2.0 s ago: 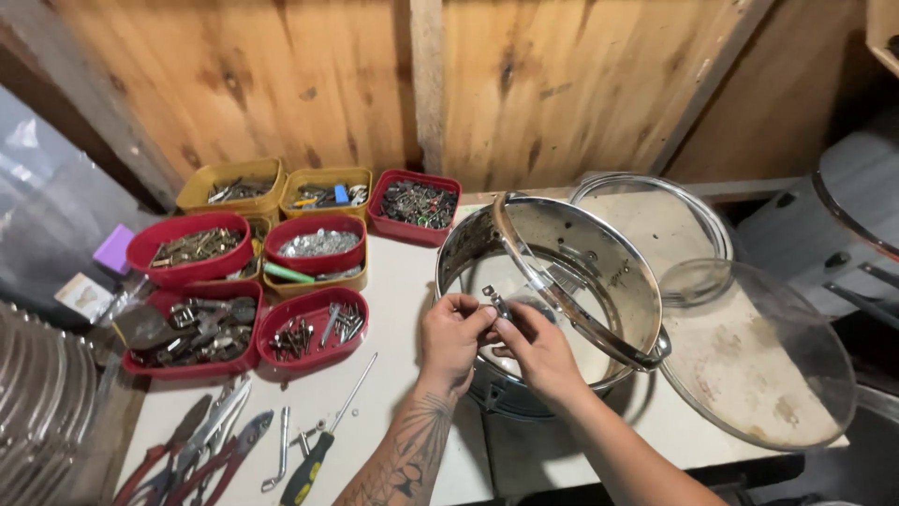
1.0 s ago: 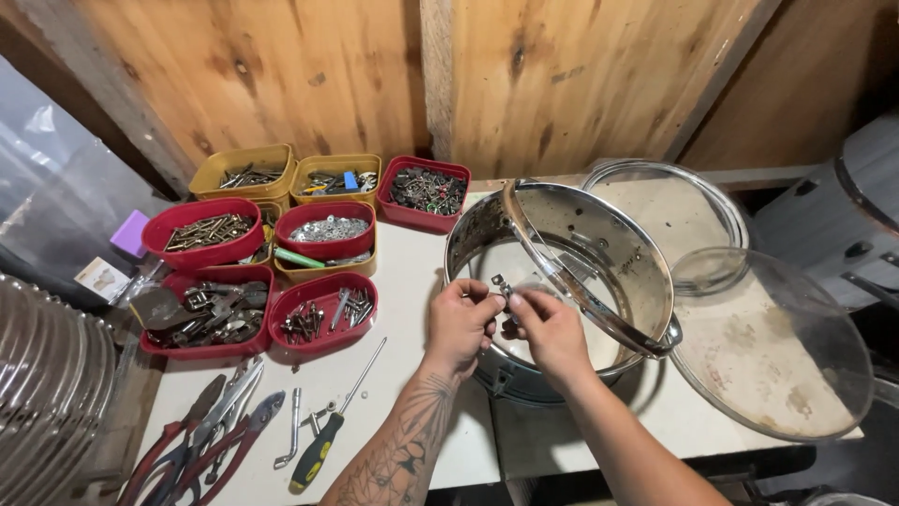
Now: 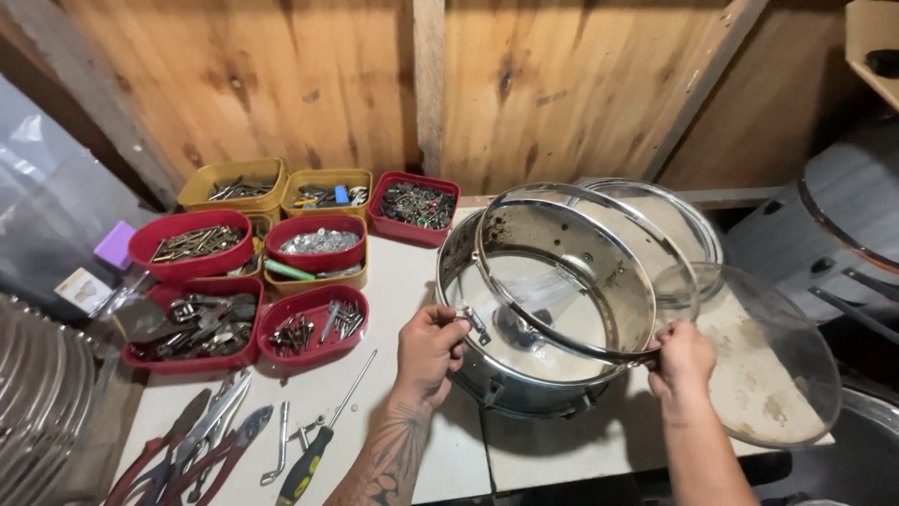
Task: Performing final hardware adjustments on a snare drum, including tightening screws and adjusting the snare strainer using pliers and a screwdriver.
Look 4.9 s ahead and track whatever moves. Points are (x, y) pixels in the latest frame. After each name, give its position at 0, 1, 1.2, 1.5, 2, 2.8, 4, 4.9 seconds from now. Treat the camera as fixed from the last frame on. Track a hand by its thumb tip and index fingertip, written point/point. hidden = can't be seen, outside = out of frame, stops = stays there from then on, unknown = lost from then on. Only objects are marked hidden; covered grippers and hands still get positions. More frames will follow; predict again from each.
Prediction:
chrome drum hoop: (586, 273) (571, 277) (572, 277) (570, 279) (570, 279) (571, 278) (570, 276) (556, 287)
metal snare strainer clamp: (475, 325) (441, 351) (446, 350) (451, 352) stops
left hand: (467, 325)/(452, 315) (448, 362)/(435, 354) (451, 363)/(437, 355) (451, 361)/(438, 355) (456, 364)/(442, 359) (456, 362)/(441, 359) (456, 361)/(448, 355) (451, 360)/(441, 351)
right hand: (675, 325)/(668, 330) (670, 325)/(666, 325) (672, 323)/(666, 330) (671, 327)/(663, 339) (671, 328)/(662, 335) (674, 326)/(667, 343) (673, 324)/(663, 335) (665, 321)/(687, 303)

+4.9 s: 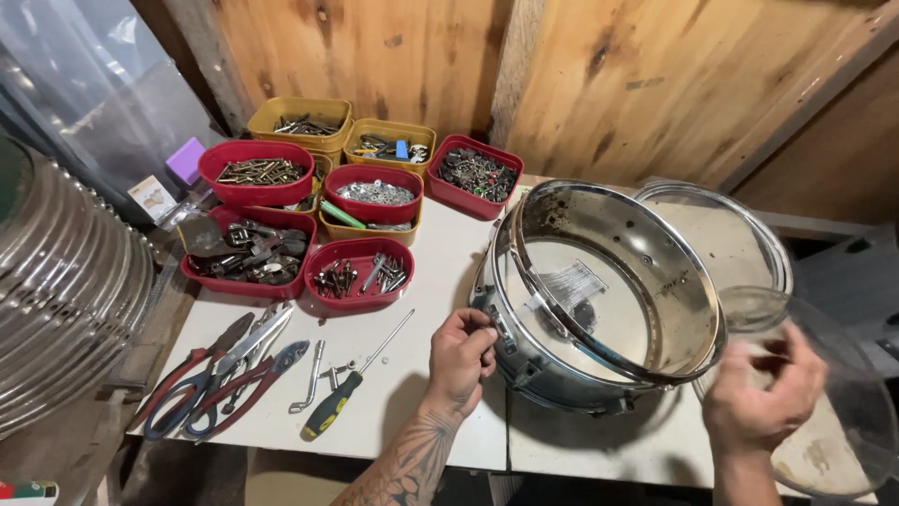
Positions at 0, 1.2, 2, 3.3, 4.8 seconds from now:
metal snare strainer clamp: (501, 330) (493, 322) (490, 323) (484, 320) (484, 317)
right hand: (737, 341)/(767, 327) (504, 329)/(500, 326) (502, 316)/(495, 341) (496, 321)/(495, 334) (500, 321)/(492, 320)

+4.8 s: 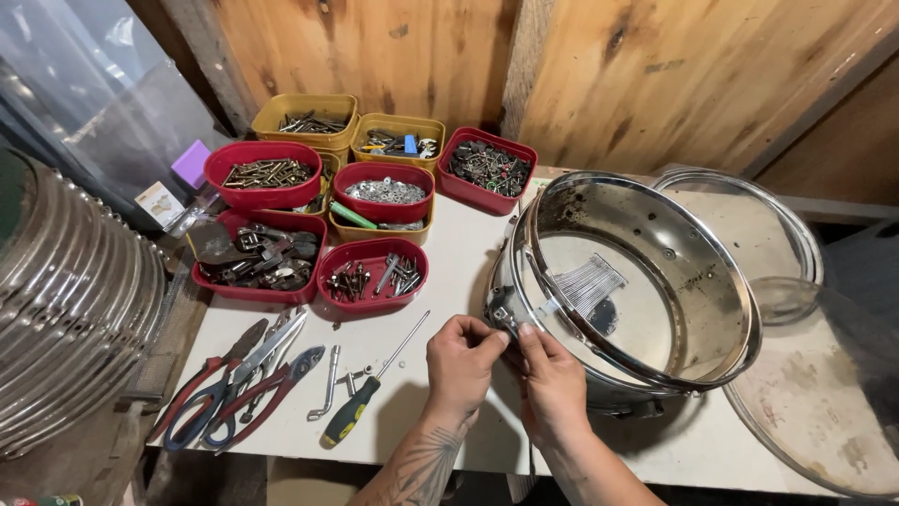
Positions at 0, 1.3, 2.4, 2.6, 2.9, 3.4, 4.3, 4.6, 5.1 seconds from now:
left hand: (503, 336)/(491, 332) (504, 337)/(498, 331) (364, 393)/(352, 375) (384, 401)/(372, 381) (445, 370)/(444, 363) (509, 335)/(509, 341) (506, 332)/(508, 343) (505, 333)/(508, 343) (426, 339)/(423, 334)

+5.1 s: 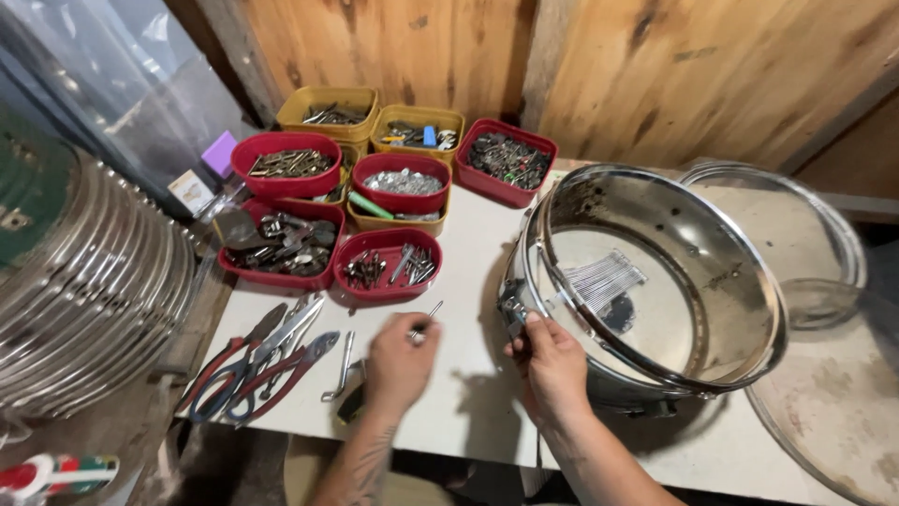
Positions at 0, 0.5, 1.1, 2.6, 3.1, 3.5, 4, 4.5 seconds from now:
black and yellow screwdriver: (362, 394) (376, 377) (455, 378) (596, 417) (650, 454) (607, 439) (762, 488) (764, 456)
left hand: (436, 330)/(433, 324) (374, 407)/(361, 381) (385, 400)/(381, 376) (475, 414)/(462, 387) (466, 420)/(481, 405) (480, 419)/(460, 426) (536, 424)/(536, 457) (502, 399)/(483, 363)

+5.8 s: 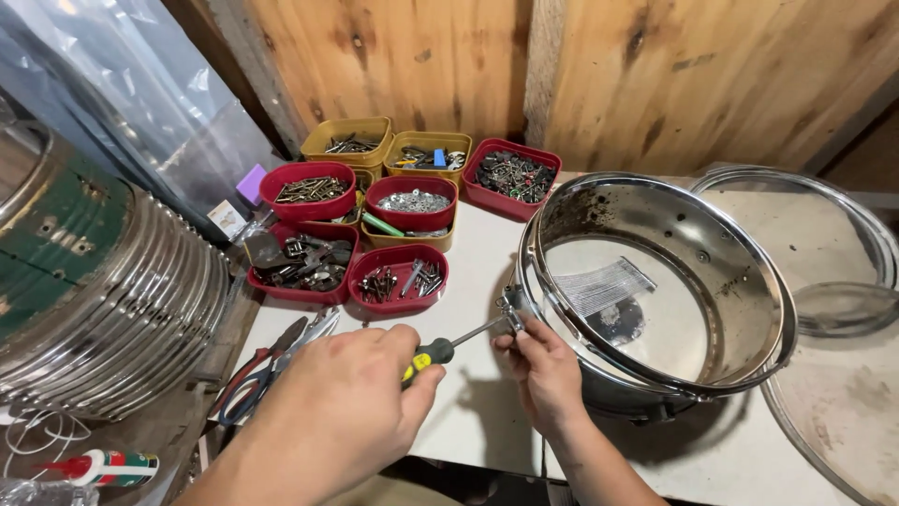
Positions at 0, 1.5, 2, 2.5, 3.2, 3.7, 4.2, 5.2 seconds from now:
black and yellow screwdriver: (431, 354) (424, 370) (412, 371) (436, 377) (440, 373) (441, 380) (449, 352) (484, 268)
left hand: (438, 375)/(402, 370) (414, 371)/(392, 391) (393, 408)/(399, 357) (431, 414)/(431, 370) (435, 406)/(419, 378) (402, 411)/(436, 372) (428, 396)/(437, 360) (519, 302)/(501, 296)
right hand: (519, 332)/(520, 310) (514, 336)/(518, 325) (514, 338)/(518, 324) (515, 338)/(520, 322) (515, 339)/(517, 323) (516, 339)/(515, 324) (536, 326)/(514, 331) (536, 334)/(539, 319)

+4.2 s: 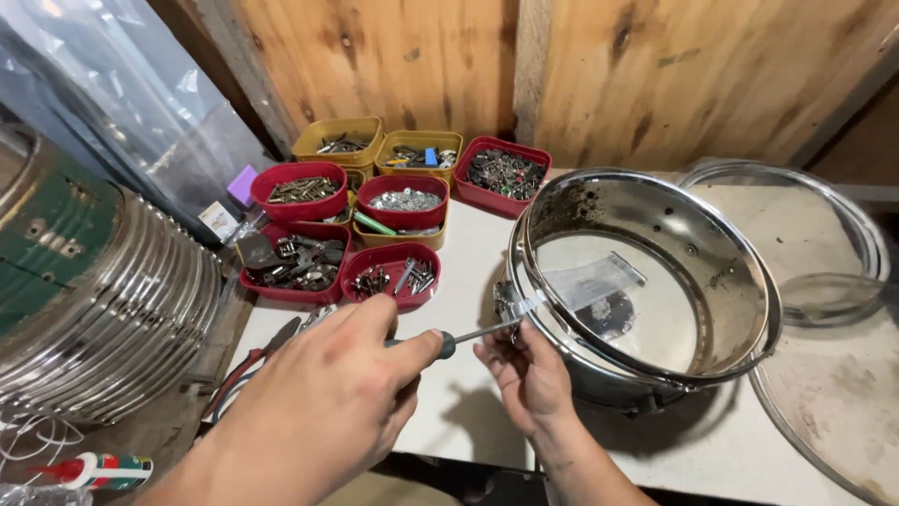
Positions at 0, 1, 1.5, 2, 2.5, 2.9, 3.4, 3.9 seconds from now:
metal snare strainer clamp: (510, 318) (515, 304) (555, 305) (563, 274) (561, 283) (560, 277) (559, 280) (552, 284)
black and yellow screwdriver: (435, 346) (474, 265) (535, 250) (617, 285) (616, 291) (612, 282) (610, 284) (601, 284)
red-handled slip-joint pliers: (294, 376) (294, 376) (294, 376) (294, 376) (294, 376) (296, 375) (325, 361) (487, 332)
left hand: (415, 390)/(424, 354) (508, 298)/(491, 292) (545, 283)/(530, 272) (573, 347)/(576, 296) (345, 361)/(354, 332) (291, 393)/(295, 366) (351, 379)/(346, 378) (457, 368)/(466, 343)
right hand: (526, 321)/(504, 327) (526, 329)/(529, 315) (551, 319)/(553, 286) (583, 276)/(578, 293) (575, 291)/(578, 291) (574, 289)/(577, 286) (572, 289)/(571, 283) (563, 295)/(567, 292)

